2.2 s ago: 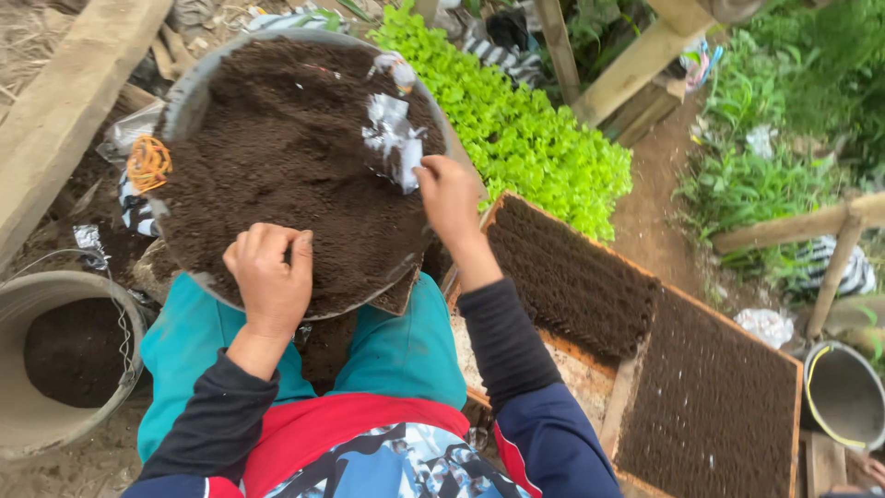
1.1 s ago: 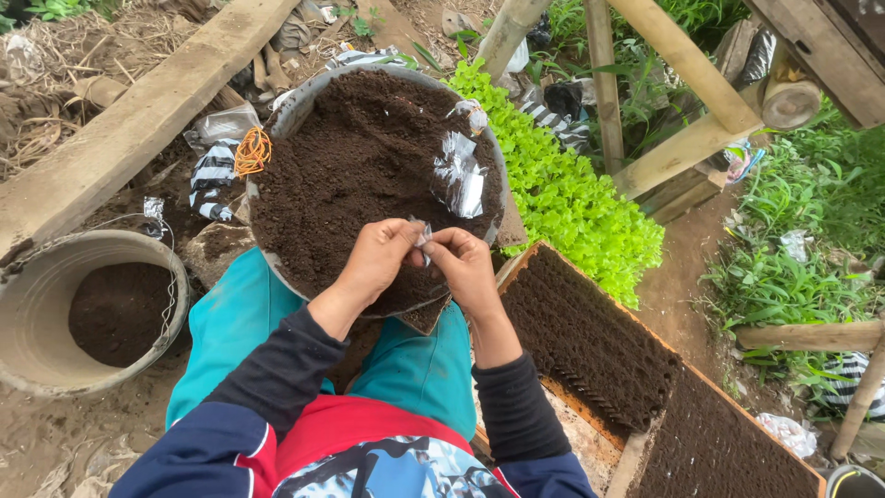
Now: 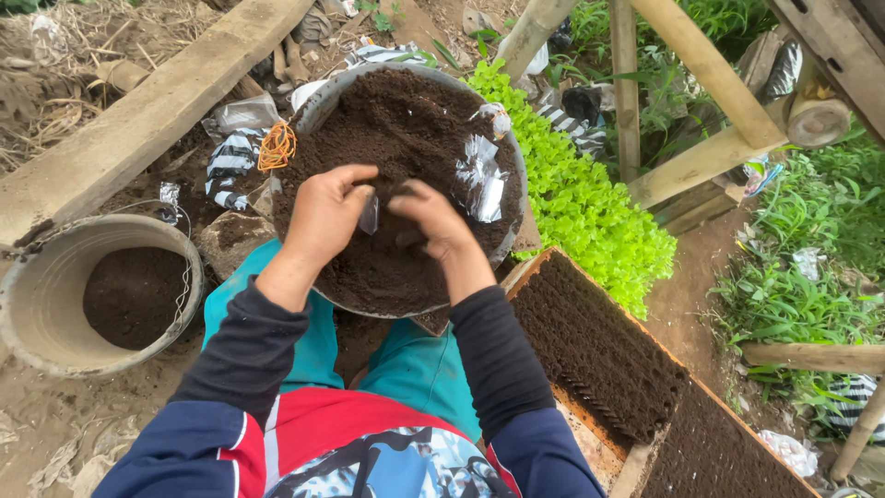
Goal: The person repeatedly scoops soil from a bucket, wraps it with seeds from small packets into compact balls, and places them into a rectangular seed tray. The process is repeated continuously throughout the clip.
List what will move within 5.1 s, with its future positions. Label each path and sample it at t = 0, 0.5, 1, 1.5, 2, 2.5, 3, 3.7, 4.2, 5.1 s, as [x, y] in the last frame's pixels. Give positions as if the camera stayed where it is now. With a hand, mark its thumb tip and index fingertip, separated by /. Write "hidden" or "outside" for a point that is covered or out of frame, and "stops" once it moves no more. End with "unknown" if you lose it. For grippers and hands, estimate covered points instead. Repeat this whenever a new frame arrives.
small clear plastic sleeve: [368, 213] [409, 223] [417, 223] [387, 210] [362, 208] [379, 218] [397, 227] [592, 312] [581, 384] hidden
left hand: [362, 188]/[378, 172] [407, 231]/[425, 222] [408, 222]/[427, 224] [365, 172]/[385, 195] [339, 156]/[358, 184] [337, 179]/[378, 199] [352, 191]/[389, 205] [401, 215]/[403, 227] [389, 220]/[381, 231] [370, 205]/[372, 223]
right hand: [389, 203]/[392, 185] [440, 182]/[444, 161] [425, 253]/[420, 242] [411, 283]/[397, 272] [398, 201]/[391, 199] [401, 196]/[410, 178] [420, 187]/[436, 167] [590, 314]/[604, 318] [580, 381]/[589, 396] [432, 253]/[433, 244]

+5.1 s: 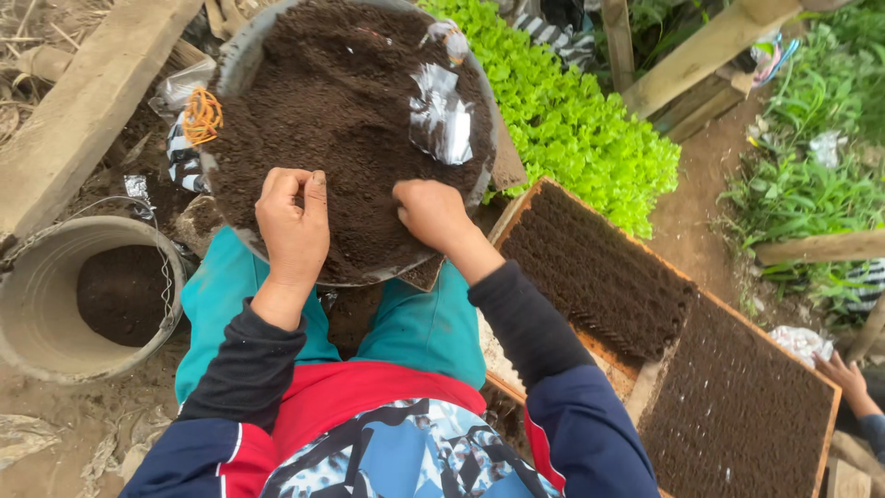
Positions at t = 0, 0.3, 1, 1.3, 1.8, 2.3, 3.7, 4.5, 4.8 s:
small clear plastic sleeve: hidden [397, 171] [382, 165] [384, 181] [365, 196] [320, 169] [374, 190] [341, 192] [347, 192]
left hand: [310, 173]/[319, 193] [291, 170]/[299, 189] [337, 184]/[331, 178] [385, 197]/[383, 201] [360, 182]/[370, 198] [302, 156]/[312, 144] [377, 195]/[392, 196] [322, 139]/[341, 162] [308, 151]/[344, 169]
right hand: [403, 211]/[402, 202] [439, 168]/[440, 153] [390, 164]/[398, 166] [393, 177]/[402, 179] [382, 204]/[377, 198] [325, 236]/[318, 213] [412, 204]/[386, 194] [341, 237]/[339, 217] [378, 133]/[391, 114]

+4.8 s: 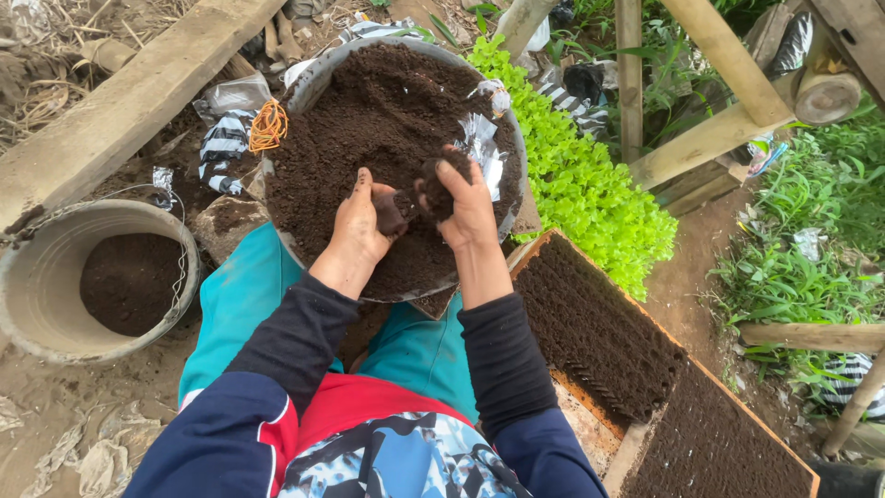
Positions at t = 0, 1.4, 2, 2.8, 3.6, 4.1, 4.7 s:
small clear plastic sleeve: [393, 212] [600, 377] hidden hidden hidden hidden hidden
small clear plastic sleeve: [465, 226] [465, 226] [465, 226] [421, 226] [428, 259] [389, 223] [414, 221]
right hand: [435, 164]/[447, 150] [600, 373]/[604, 379] [583, 317]/[585, 309] [430, 227]/[425, 218] [442, 262]/[439, 258] [381, 218]/[397, 195] [444, 171]/[452, 147]

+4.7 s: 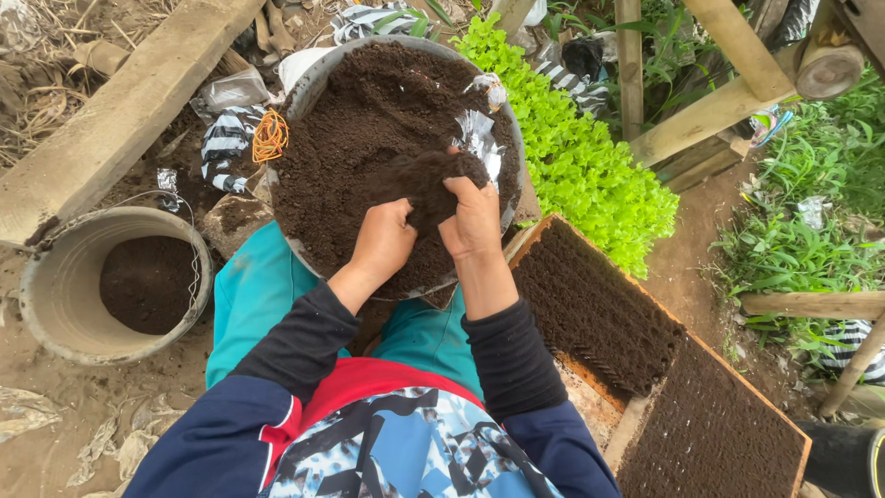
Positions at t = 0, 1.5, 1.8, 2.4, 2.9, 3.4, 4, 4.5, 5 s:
stack of clear plastic sleeves: [478, 142] [478, 142] [478, 142] [478, 142] [478, 142] [478, 142] [482, 146] [464, 129] [372, 53]
small clear plastic sleeve: [416, 217] [390, 203] [396, 207] [497, 216] [612, 372] [576, 346] hidden hidden hidden
left hand: [406, 229]/[419, 217] [354, 166]/[380, 185] [361, 177]/[395, 187] [408, 174]/[437, 196] [384, 208]/[388, 218] [391, 212]/[394, 215] [389, 203]/[392, 216] [363, 206]/[364, 220] [369, 221]/[355, 213]
right hand: [443, 173]/[450, 149] [425, 142]/[435, 130] [424, 151]/[438, 133] [505, 232]/[520, 221] [619, 367]/[625, 370] [585, 348]/[584, 344] [496, 185]/[503, 181] [444, 156]/[460, 127] [396, 74]/[386, 63]

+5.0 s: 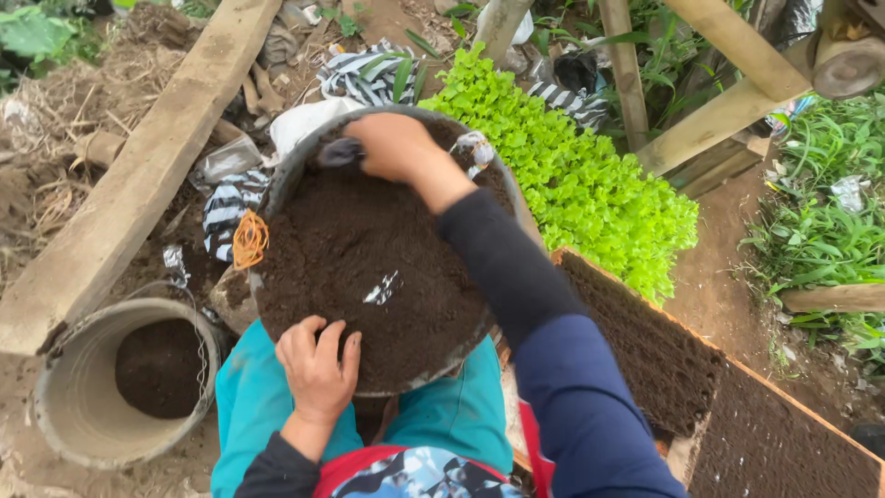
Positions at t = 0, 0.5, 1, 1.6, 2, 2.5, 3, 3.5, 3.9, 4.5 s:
stack of clear plastic sleeves: [342, 152] [392, 187] [439, 220] [449, 219] stops
small clear plastic sleeve: [382, 288] [382, 288] [382, 288] [438, 300] [441, 327] [432, 337] [385, 301] [430, 287] [428, 288] [413, 291]
left hand: [356, 333]/[342, 324] [356, 331]/[340, 320] [355, 341]/[342, 331] [384, 335]/[383, 329] [442, 340]/[441, 342] [432, 339]/[431, 329] [366, 294]/[378, 281] [426, 301]/[433, 297] [431, 301]/[444, 291] [399, 268]/[404, 265]
right hand: [370, 165]/[359, 154] [365, 235]/[373, 240] [450, 256]/[434, 219] [451, 307]/[448, 306] [460, 323]/[456, 315] [452, 351]/[440, 341] [424, 294]/[415, 271] [462, 231]/[473, 218] [457, 277]/[461, 248] [431, 330]/[422, 307]

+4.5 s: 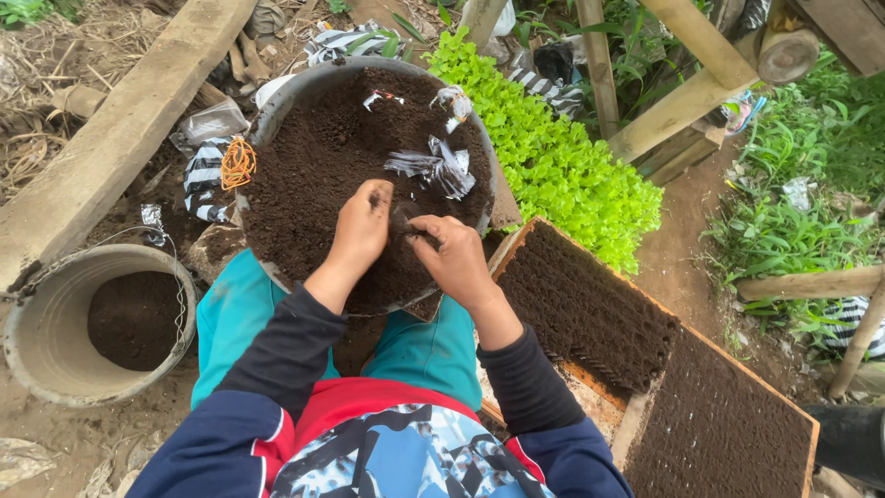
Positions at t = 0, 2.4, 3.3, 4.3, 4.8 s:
small clear plastic sleeve: [398, 219] [583, 359] hidden hidden hidden
small clear plastic sleeve: hidden hidden hidden [408, 232] [356, 203]
left hand: [387, 187]/[391, 190] [357, 212]/[357, 223] [362, 216]/[368, 228] [408, 231]/[405, 233] [342, 185]/[342, 175]
right hand: [414, 240]/[407, 218] [589, 353]/[582, 356] [458, 179]/[469, 178] [425, 244]/[418, 229] [374, 227]/[369, 211]

